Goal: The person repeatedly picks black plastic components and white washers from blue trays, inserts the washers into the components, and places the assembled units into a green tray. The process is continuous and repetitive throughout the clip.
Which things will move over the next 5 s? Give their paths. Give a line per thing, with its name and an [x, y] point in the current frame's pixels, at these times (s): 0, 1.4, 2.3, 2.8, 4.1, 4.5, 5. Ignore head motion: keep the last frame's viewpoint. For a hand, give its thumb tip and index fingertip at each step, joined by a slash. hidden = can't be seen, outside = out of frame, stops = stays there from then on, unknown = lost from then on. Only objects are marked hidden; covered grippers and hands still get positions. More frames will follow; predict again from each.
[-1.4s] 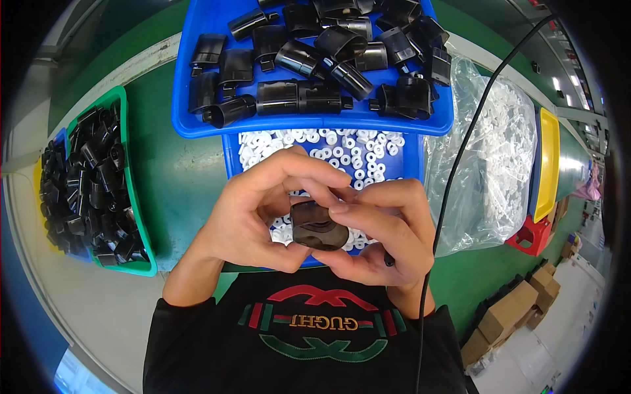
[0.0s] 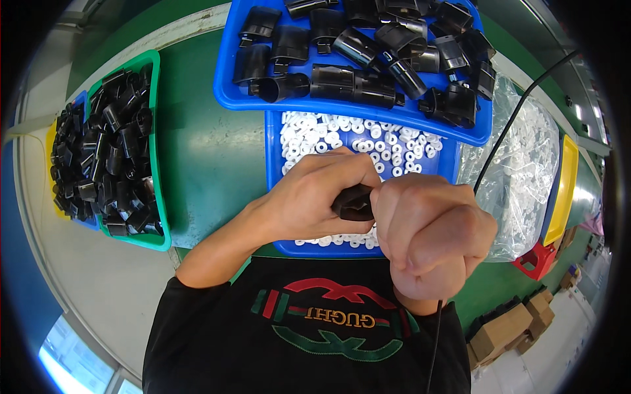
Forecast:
black plastic housing: [353, 202] outside outside stops
black plastic housing: hidden outside outside [285, 4] [349, 196] [352, 179] [340, 199]
thin black rod tool: hidden [416, 164] [417, 160] [420, 160] [427, 239] [422, 229] [412, 240]
white plastic washer: hidden hidden hidden hidden [376, 173] [360, 178] hidden
left hand: [372, 222]/[370, 193] outside [367, 2]/outside [278, 17]/outside [347, 224]/[348, 174] [326, 223]/[320, 133] [329, 218]/[356, 153]
right hand: [390, 254]/[414, 267] [349, 168]/[355, 158] [351, 171]/[358, 164] [358, 180]/[369, 179] [354, 222]/[374, 174] [357, 206]/[374, 166] [349, 222]/[361, 183]

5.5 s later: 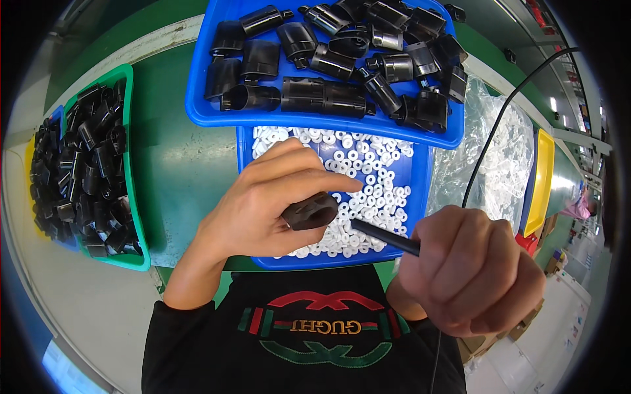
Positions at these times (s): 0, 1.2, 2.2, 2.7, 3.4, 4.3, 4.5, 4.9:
black plastic housing: [310, 211] [307, 221] [310, 241] [309, 247] [345, 195] outside outside outside
thin black rod tool: [396, 241] hidden hidden hidden [425, 172] [379, 167] stops
left hand: [315, 220]/[343, 190] [325, 227]/[319, 199] [330, 258]/[321, 225] [335, 254]/[330, 221] [300, 202]/[294, 171] outside outside outside
right hand: [358, 222]/[368, 222] [322, 259]/[359, 268] [346, 303]/[387, 302] [344, 298]/[375, 299] [360, 202]/[373, 206] [317, 170]/[321, 166] [323, 171]/[326, 163] [316, 174]/[320, 169]

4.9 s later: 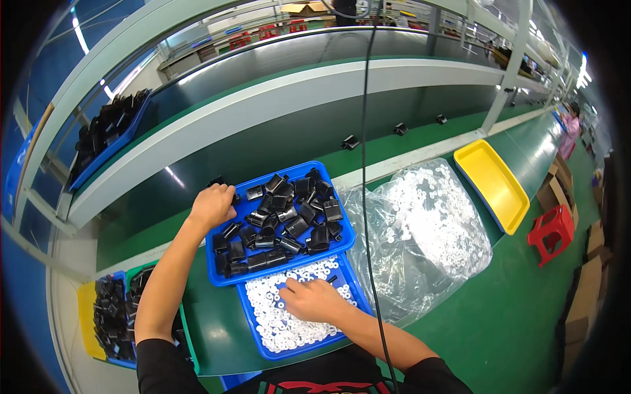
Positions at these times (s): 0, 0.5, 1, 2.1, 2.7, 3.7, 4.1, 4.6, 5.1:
black plastic housing: [235, 198] [253, 272] [263, 290] [279, 300] [278, 310] [271, 314] [277, 318] [268, 314] [270, 318]
thin black rod tool: [329, 281] [322, 292] [314, 305] [311, 312] [313, 315] hidden hidden hidden hidden
left hand: [228, 209]/[229, 195] [263, 284]/[260, 265] [272, 304]/[264, 275] [255, 306]/[251, 288] [281, 326]/[284, 293] [287, 320]/[275, 304] [290, 322]/[277, 306] [284, 317]/[270, 304] [288, 321]/[272, 307]
right hand: [291, 301]/[291, 297] [287, 303]/[285, 299] [297, 295]/[286, 288] [290, 311]/[280, 292] [288, 318]/[278, 300] [266, 317]/[274, 316] [259, 318]/[275, 320] stops

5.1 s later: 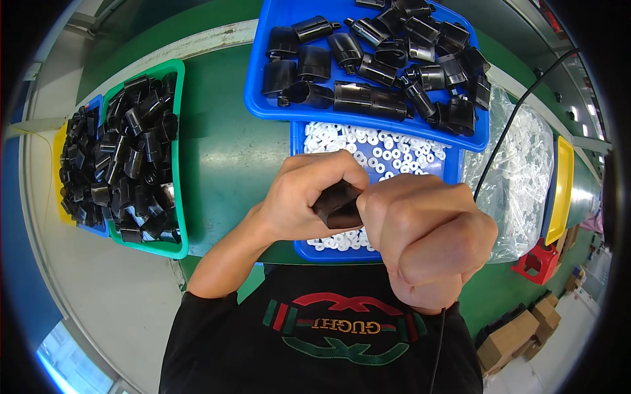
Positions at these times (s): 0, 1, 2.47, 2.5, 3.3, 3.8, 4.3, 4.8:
black plastic housing: [338, 205] [306, 182] outside stops
black plastic housing: hidden outside [367, 1] [366, 1] [355, 144] [348, 163] [354, 182] [357, 189]
thin black rod tool: hidden [432, 169] [400, 162] [401, 162] [380, 192] [445, 205] [408, 212] hidden
white plastic washer: hidden hidden hidden hidden [359, 160] [354, 166] [347, 174] [353, 183]
left hand: [366, 219]/[358, 192] [335, 199]/[319, 171] [365, 3]/outside [363, 4]/outside [360, 168]/[365, 122] [348, 181]/[349, 142] [360, 198]/[343, 163] [353, 200]/[356, 158]
right hand: [377, 251]/[410, 272] [376, 203]/[384, 205] [344, 190]/[347, 181] [345, 189]/[348, 180] [369, 177]/[367, 165] [374, 202]/[400, 175] [338, 210]/[358, 165] [404, 214]/[391, 200]

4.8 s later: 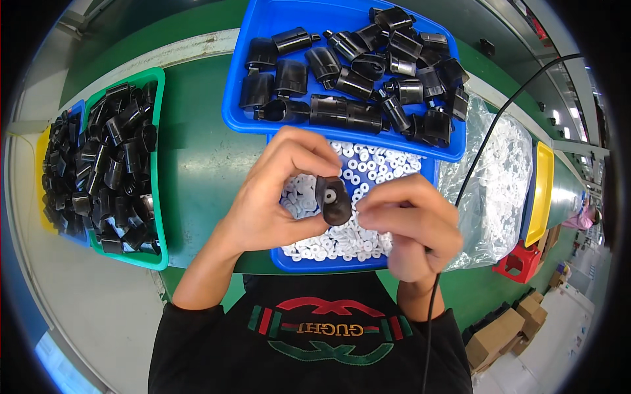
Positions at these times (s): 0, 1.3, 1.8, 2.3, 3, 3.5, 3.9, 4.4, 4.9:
black plastic housing: [333, 201] [322, 210] [319, 210] [321, 219] [303, 214] outside outside outside outside
thin black rod tool: hidden hidden [354, 217] [338, 214] [425, 203] [402, 179] [384, 177] stops
left hand: [330, 212]/[332, 172] [347, 220]/[334, 185] [340, 220]/[334, 191] [345, 228]/[338, 197] [313, 207]/[304, 187] outside outside outside [395, 30]/[377, 7]
right hand: [379, 226]/[366, 214] [347, 236]/[370, 255] [424, 254]/[409, 282] [359, 271]/[387, 281] [446, 265]/[458, 272] [344, 195]/[346, 186] [329, 196]/[333, 192] [325, 194]/[329, 189] [332, 195]/[334, 189]

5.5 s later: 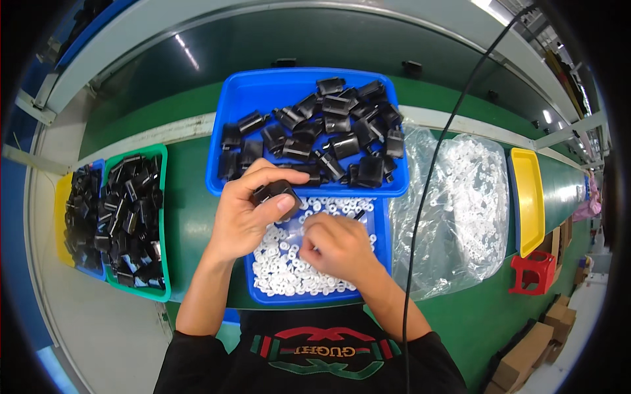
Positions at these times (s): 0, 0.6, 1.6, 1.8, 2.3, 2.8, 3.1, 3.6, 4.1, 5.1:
black plastic housing: [276, 198] [295, 228] [303, 243] [300, 242] [298, 252] [299, 249] [299, 255] [292, 259] [292, 249] [286, 255]
thin black rod tool: [355, 231] [367, 251] [348, 269] [344, 270] [344, 283] [342, 277] [341, 278] [336, 276] [293, 245] [287, 249]
left hand: [295, 204]/[301, 177] [291, 243]/[294, 219] [249, 224]/[247, 217] [242, 216]/[242, 215] [257, 218]/[265, 219] [254, 229]/[275, 220] [254, 233]/[274, 227] [297, 273]/[310, 249] [306, 262]/[309, 240] [298, 270]/[300, 250]
right hand: [311, 239]/[315, 240] [309, 260]/[327, 234] [306, 261]/[312, 233] [304, 262]/[309, 236] [301, 265]/[306, 240] [304, 265]/[306, 239] [303, 272]/[305, 247] [301, 275]/[301, 245] [329, 263]/[346, 282] [303, 276]/[329, 290]

